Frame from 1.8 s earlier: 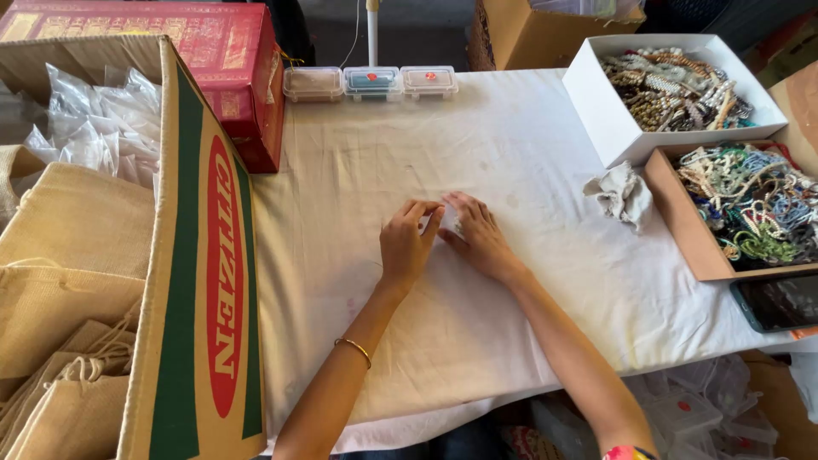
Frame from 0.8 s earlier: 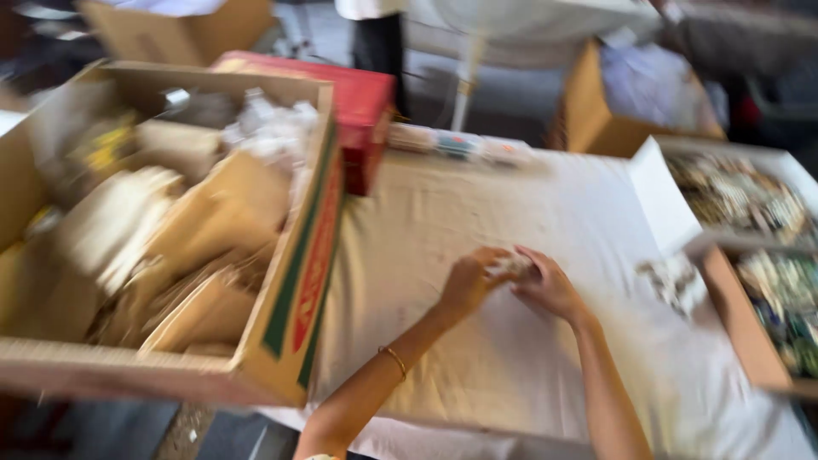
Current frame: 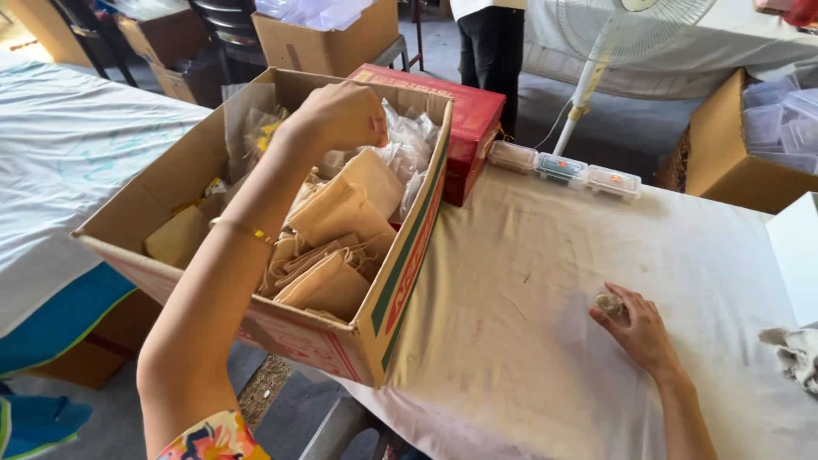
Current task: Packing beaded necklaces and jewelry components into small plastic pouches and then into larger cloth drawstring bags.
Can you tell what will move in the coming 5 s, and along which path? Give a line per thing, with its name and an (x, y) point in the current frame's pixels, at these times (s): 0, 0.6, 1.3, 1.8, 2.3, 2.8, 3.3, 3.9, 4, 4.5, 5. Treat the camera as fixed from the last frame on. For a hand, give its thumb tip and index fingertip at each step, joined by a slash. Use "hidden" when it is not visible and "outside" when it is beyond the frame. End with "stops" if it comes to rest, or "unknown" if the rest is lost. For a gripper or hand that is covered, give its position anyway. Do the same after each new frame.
small clear plastic pouch: hidden hidden hidden (608, 286) (599, 273) (595, 281) (594, 287) (598, 284) (597, 288) (593, 277) (596, 317)
left hand: (380, 148)/(381, 140) (353, 127)/(350, 133) (634, 253)/(635, 252) (603, 268)/(604, 263) (590, 274)/(583, 266) (588, 268)/(584, 258) (592, 271)/(589, 270) (582, 268)/(581, 267) (583, 268)/(582, 267) (575, 259)/(577, 264) (584, 266)/(579, 268)
right hand: (591, 313)/(608, 285) (583, 316)/(600, 288) (617, 294)/(620, 276) (627, 281)/(616, 279) (638, 279)/(632, 268) (610, 288)/(605, 284) (607, 287)/(610, 285) (634, 274)/(629, 273) (626, 278)/(619, 278) (612, 289)/(625, 270) (603, 297)/(614, 281)

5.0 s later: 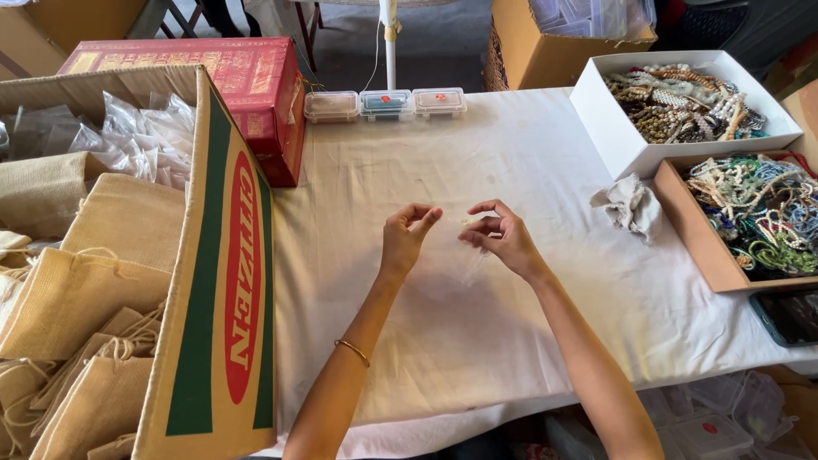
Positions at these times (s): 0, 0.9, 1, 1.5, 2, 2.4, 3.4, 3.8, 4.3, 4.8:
small clear plastic pouch: (465, 256) (443, 220) (452, 210) (445, 213) (449, 214) (433, 199) (428, 205) (438, 213) (438, 213) (431, 218)
left hand: (439, 210)/(437, 212) (467, 243)/(463, 241) (466, 234)/(461, 232) (461, 230)/(458, 228) (451, 227)/(446, 216) (436, 221)/(433, 222) (445, 230)/(449, 218) (451, 244)/(455, 229) (456, 248)/(455, 231) (451, 239)/(447, 221)
right hand: (465, 234)/(471, 214) (473, 223)/(481, 202) (469, 226)/(475, 198) (472, 224)/(473, 198) (466, 232)/(474, 200) (472, 234)/(473, 217) (469, 250)/(457, 239) (466, 240)/(458, 222) (463, 230)/(463, 212) (468, 252)/(461, 233)

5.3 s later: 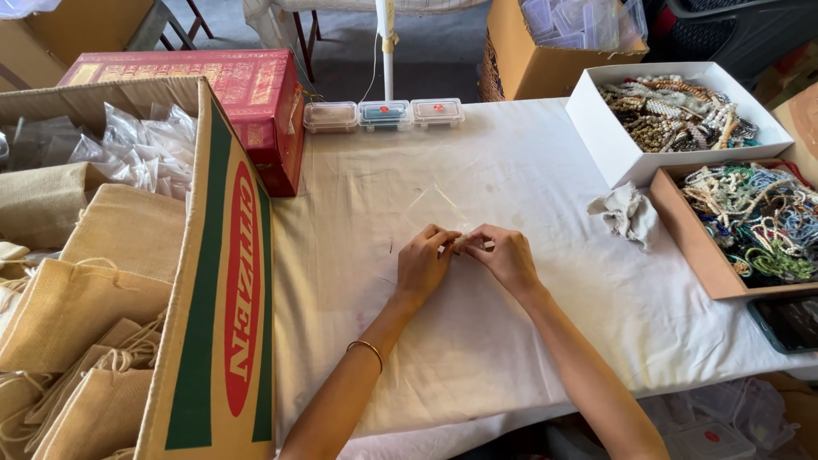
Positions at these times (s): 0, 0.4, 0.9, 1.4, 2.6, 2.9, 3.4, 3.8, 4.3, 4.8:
coiled pale beaded necklace: (461, 245) (463, 246) (468, 241) (471, 241) (463, 239) (462, 237) (468, 237) (461, 237) (465, 237) (463, 226)
small clear plastic pouch: (437, 212) (438, 212) (468, 218) (460, 220) (456, 218) (454, 216) (462, 219) stops
left hand: (454, 244)/(459, 236) (453, 241)/(459, 238) (460, 260)/(466, 232) (457, 247)/(453, 238) (452, 237)/(452, 231) (458, 241)/(455, 231) (459, 253)/(467, 230) (450, 238)/(449, 231) (456, 246)/(461, 233) (453, 230)/(449, 209)
right hand: (465, 248)/(472, 238) (472, 245)/(469, 236) (467, 243)/(481, 228) (470, 261)/(467, 231) (468, 251)/(462, 231) (468, 239)/(467, 227) (474, 231)/(473, 234) (462, 246)/(465, 233) (472, 233)/(468, 227) (471, 229)/(472, 219)

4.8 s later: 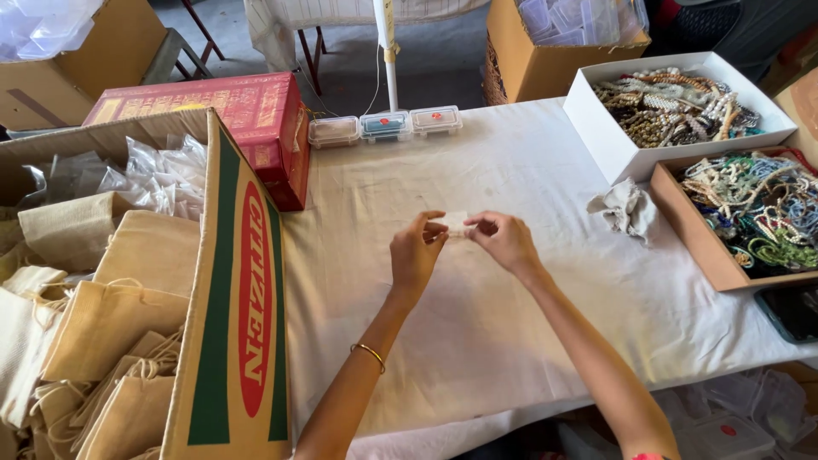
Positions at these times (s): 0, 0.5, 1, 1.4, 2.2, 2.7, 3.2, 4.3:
left hand: (447, 232)/(442, 213) (448, 209)/(442, 180) (459, 214)/(439, 181) (459, 234)/(460, 228) (452, 230)/(448, 223) (444, 228)/(444, 221) (418, 211)/(436, 210) (438, 222)/(427, 203)
right hand: (465, 231)/(466, 222) (470, 208)/(478, 207) (471, 215)/(479, 212) (474, 212)/(481, 202) (481, 207)/(481, 208) (470, 221)/(465, 213) (477, 221)/(472, 225) (468, 218)/(467, 213)

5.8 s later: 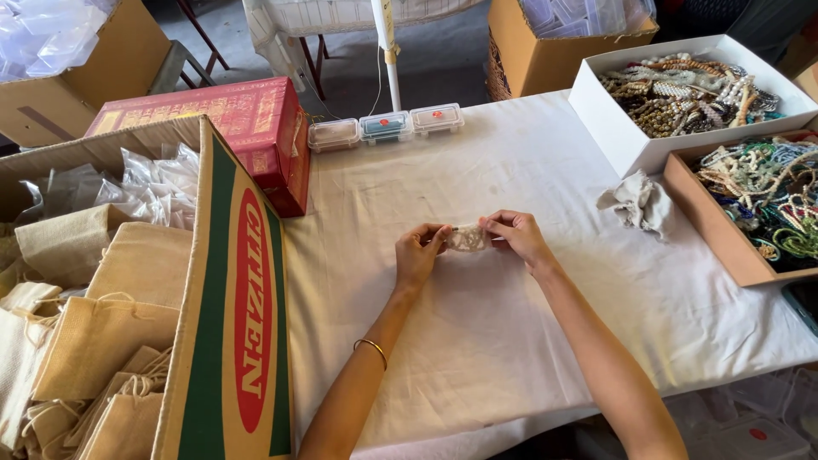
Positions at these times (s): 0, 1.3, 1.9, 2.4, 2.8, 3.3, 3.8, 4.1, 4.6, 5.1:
coiled pale beaded necklace: (467, 239) (467, 236) (464, 223) (469, 228) (464, 237) stops
small clear plastic pouch: (467, 238) (467, 236) (464, 220) (468, 225) (464, 236) stops
crumpled grey rag: (636, 202) (636, 202) (636, 202) (636, 202) (636, 202) (636, 202) (621, 198) (611, 184) (559, 193) (551, 203)
left hand: (448, 227)/(450, 226) (457, 249)/(456, 225) (458, 230)/(442, 214) (452, 232)/(452, 227) (445, 224)/(439, 211) (449, 226)/(445, 219) (493, 276)/(491, 232) (493, 256)/(490, 218) unknown
right hand: (482, 218)/(481, 226) (462, 267)/(464, 208) (482, 222)/(480, 215) (476, 229)/(482, 214) (479, 218)/(478, 218) (492, 217)/(495, 212) (614, 203)/(629, 177) (603, 201)/(599, 193) (564, 207)/(557, 202) (559, 215)/(553, 209)

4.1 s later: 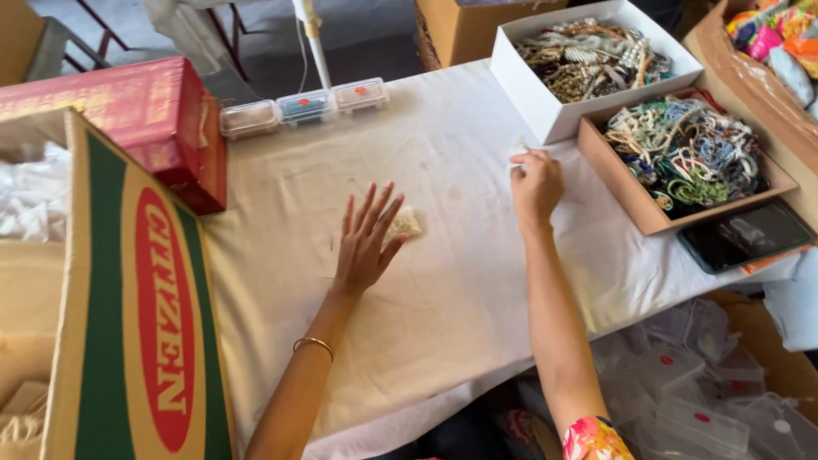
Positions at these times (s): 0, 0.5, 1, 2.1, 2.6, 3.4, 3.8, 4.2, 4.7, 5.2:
coiled pale beaded necklace: (405, 224) (405, 224) (405, 224) (405, 224) (405, 224) (405, 224) (405, 224) (405, 224) (405, 224) (376, 224)
small clear plastic pouch: (405, 222) (405, 222) (405, 222) (405, 222) (405, 222) (405, 222) (405, 222) (405, 222) (405, 222) (376, 223)
crumpled grey rag: (521, 153) (476, 166) (470, 176) (435, 187) (452, 188) (444, 185) (443, 188) (498, 155) (519, 174) (519, 174)
tan cloth drawstring bag: (26, 345) (26, 345) (26, 345) (26, 345) (26, 345) outside outside (241, 252) (298, 247) (304, 213)
right hand: (518, 171)/(514, 164) (483, 180)/(476, 175) (480, 188)/(473, 183) (432, 203)/(438, 184) (453, 194)/(455, 182) (453, 189)/(452, 181) (449, 193)/(447, 181) (496, 171)/(500, 150) (437, 187)/(441, 172) (377, 226)/(372, 214)

